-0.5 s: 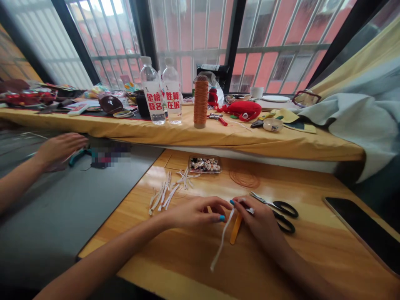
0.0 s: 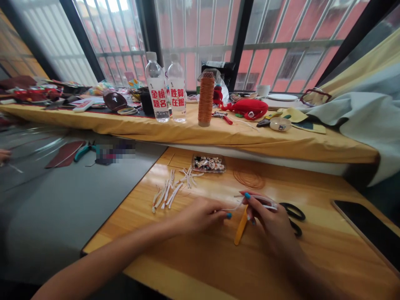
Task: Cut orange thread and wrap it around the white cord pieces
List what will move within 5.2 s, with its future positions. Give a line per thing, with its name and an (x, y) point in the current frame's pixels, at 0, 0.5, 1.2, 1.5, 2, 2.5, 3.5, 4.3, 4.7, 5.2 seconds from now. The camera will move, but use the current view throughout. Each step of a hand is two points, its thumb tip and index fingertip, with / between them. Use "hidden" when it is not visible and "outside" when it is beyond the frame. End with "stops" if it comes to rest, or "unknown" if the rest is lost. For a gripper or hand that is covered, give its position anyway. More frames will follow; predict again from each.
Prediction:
white cord pieces: (236, 206) (232, 199) (218, 209) (224, 209) (230, 203) (232, 200) (228, 207) (221, 210) (220, 216) (224, 210)
short white cord pieces: (266, 205) (261, 220) (241, 244) (242, 241) (255, 212) (263, 204) (267, 210) (248, 218) (244, 218) (249, 214)
left hand: (228, 212)/(227, 222) (220, 200)/(222, 210) (223, 200)/(226, 199) (217, 199)/(226, 198) (225, 204)/(230, 198) (223, 205)/(231, 191) (225, 213)/(227, 210) (225, 206)/(232, 205) (227, 205)/(219, 202) (226, 204)/(229, 206)
right hand: (247, 195)/(242, 194) (244, 206)/(234, 193) (231, 226)/(212, 214) (234, 224)/(218, 213) (238, 206)/(231, 203) (246, 196)/(240, 197) (250, 196)/(243, 196) (230, 209)/(229, 217) (227, 214)/(224, 228) (231, 202)/(224, 208)

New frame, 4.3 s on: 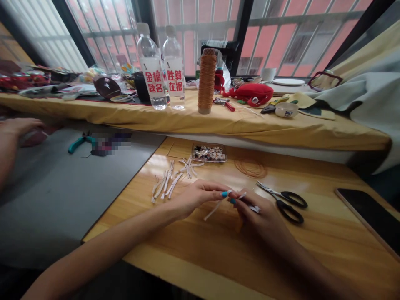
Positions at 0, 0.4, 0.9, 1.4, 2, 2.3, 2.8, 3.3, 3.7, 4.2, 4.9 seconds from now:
white cord pieces: (224, 200) (222, 206) (226, 200) (227, 203) (229, 216) (239, 232) (233, 216) (223, 201) (228, 194) (225, 198) (223, 198)
short white cord pieces: (252, 208) (249, 208) (254, 204) (251, 204) (242, 206) (246, 213) (243, 201) (238, 189) stops
left hand: (227, 195)/(235, 194) (231, 195)/(221, 191) (228, 194)/(231, 196) (229, 193)/(229, 192) (231, 199)/(234, 198) (235, 213)/(242, 211) (228, 195)/(233, 193) (227, 191)/(226, 189) (224, 191)/(232, 182) (223, 190)/(228, 187) (221, 190)/(225, 188)
right hand: (233, 199)/(232, 207) (230, 203)/(226, 217) (234, 191)/(226, 198) (229, 195)/(221, 202) (226, 202)/(226, 216) (229, 209)/(237, 236) (229, 205)/(221, 203) (222, 204)/(215, 200) (229, 196)/(220, 196) (230, 203)/(220, 192) (226, 204)/(219, 200)

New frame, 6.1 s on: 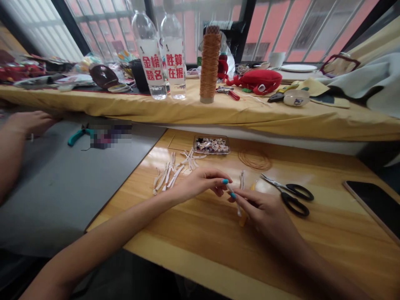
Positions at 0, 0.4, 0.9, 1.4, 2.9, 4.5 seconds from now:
white cord pieces: (232, 193) (232, 203) (245, 218) (239, 211) (245, 207) (235, 205)
black-handled scissors: (289, 195) (289, 195) (289, 195) (289, 195) (289, 195) (281, 191)
left hand: (227, 182)/(232, 182) (226, 187)/(229, 191) (226, 203)/(225, 201) (231, 205)/(228, 206) (223, 192)/(221, 203) (219, 182)/(206, 190)
right hand: (235, 195)/(224, 194) (227, 199)/(218, 199) (230, 203)/(235, 218) (239, 219)/(244, 232) (243, 193)/(231, 205) (285, 197)/(284, 197)

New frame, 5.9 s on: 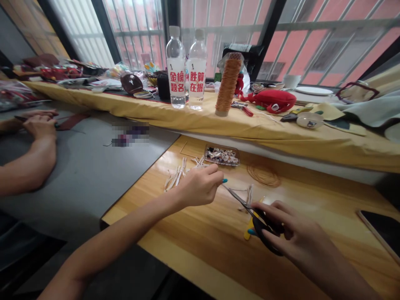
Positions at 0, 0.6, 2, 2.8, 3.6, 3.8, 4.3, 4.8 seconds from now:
white cord pieces: (234, 191) (233, 191) (233, 195) (233, 198) (235, 200) (236, 205) (235, 209) (234, 208)
black-handled scissors: (255, 217) (253, 214) (254, 218) (253, 218) (278, 207) (276, 212) (283, 212) (283, 212)
left hand: (219, 179)/(216, 186) (218, 178)/(215, 185) (216, 179)/(217, 185) (217, 182)/(218, 189) (217, 181)/(218, 187) (220, 187)/(219, 192) (226, 203)/(226, 206) (232, 197)/(231, 204)
right hand: (261, 223)/(247, 209) (258, 224)/(246, 206) (261, 228)/(245, 207) (261, 226)/(245, 207) (280, 209)/(275, 202) (278, 203)/(273, 200) (241, 215)/(231, 212) (238, 213)/(231, 214)

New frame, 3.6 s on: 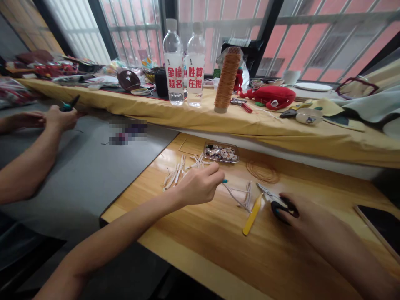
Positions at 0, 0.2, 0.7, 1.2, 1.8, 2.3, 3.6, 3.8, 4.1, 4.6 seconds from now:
white cord pieces: (234, 197) (235, 201) (235, 205) (233, 205) (241, 208) (242, 213) (239, 208) (239, 210) (240, 204) (241, 205)
black-handled scissors: (277, 203) (275, 208) (282, 210) stops
left hand: (216, 177)/(217, 184) (219, 183)/(218, 189) (225, 199)/(225, 203) (231, 193)/(230, 201) (234, 195)/(235, 197) (235, 203)/(236, 204) (236, 205)/(237, 208) (235, 204)/(235, 206) (236, 202)/(244, 199) (239, 201)/(243, 203)
right hand: (279, 204)/(274, 198) (277, 198)/(272, 196) (240, 211)/(230, 208) (238, 210)/(230, 210) (241, 207)/(234, 207) (240, 209)/(229, 210) (240, 210)/(237, 222) (240, 210)/(242, 228) (243, 207)/(237, 217) (242, 209)/(231, 206)

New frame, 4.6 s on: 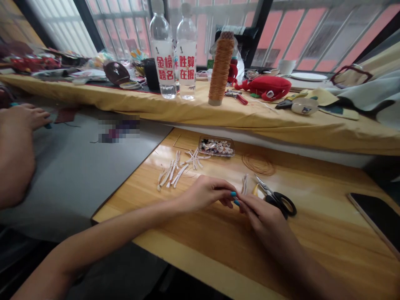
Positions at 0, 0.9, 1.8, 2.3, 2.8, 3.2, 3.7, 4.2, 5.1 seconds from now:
white cord pieces: (236, 198) (237, 200) (291, 174) (286, 173) (269, 184) (263, 185) (269, 190) (270, 192) (256, 195)
coil of orange thread: (258, 163) (258, 163) (268, 169) (268, 163) (292, 168) (284, 168) (287, 169) (280, 168) (274, 167)
left hand: (235, 194)/(238, 197) (237, 198)/(239, 201) (269, 165)/(267, 163) (260, 138)/(261, 143) (275, 178)/(270, 181) (268, 188)/(265, 182) (272, 193)/(269, 192) (270, 194)/(268, 192) (248, 197)/(246, 197)
right hand: (238, 202)/(227, 200) (237, 204)/(232, 212) (296, 178)/(285, 183) (294, 178)/(284, 185) (273, 189)/(263, 198) (271, 189)/(263, 201) (279, 197)/(268, 205) (278, 182)/(271, 194) (261, 195)/(263, 209)

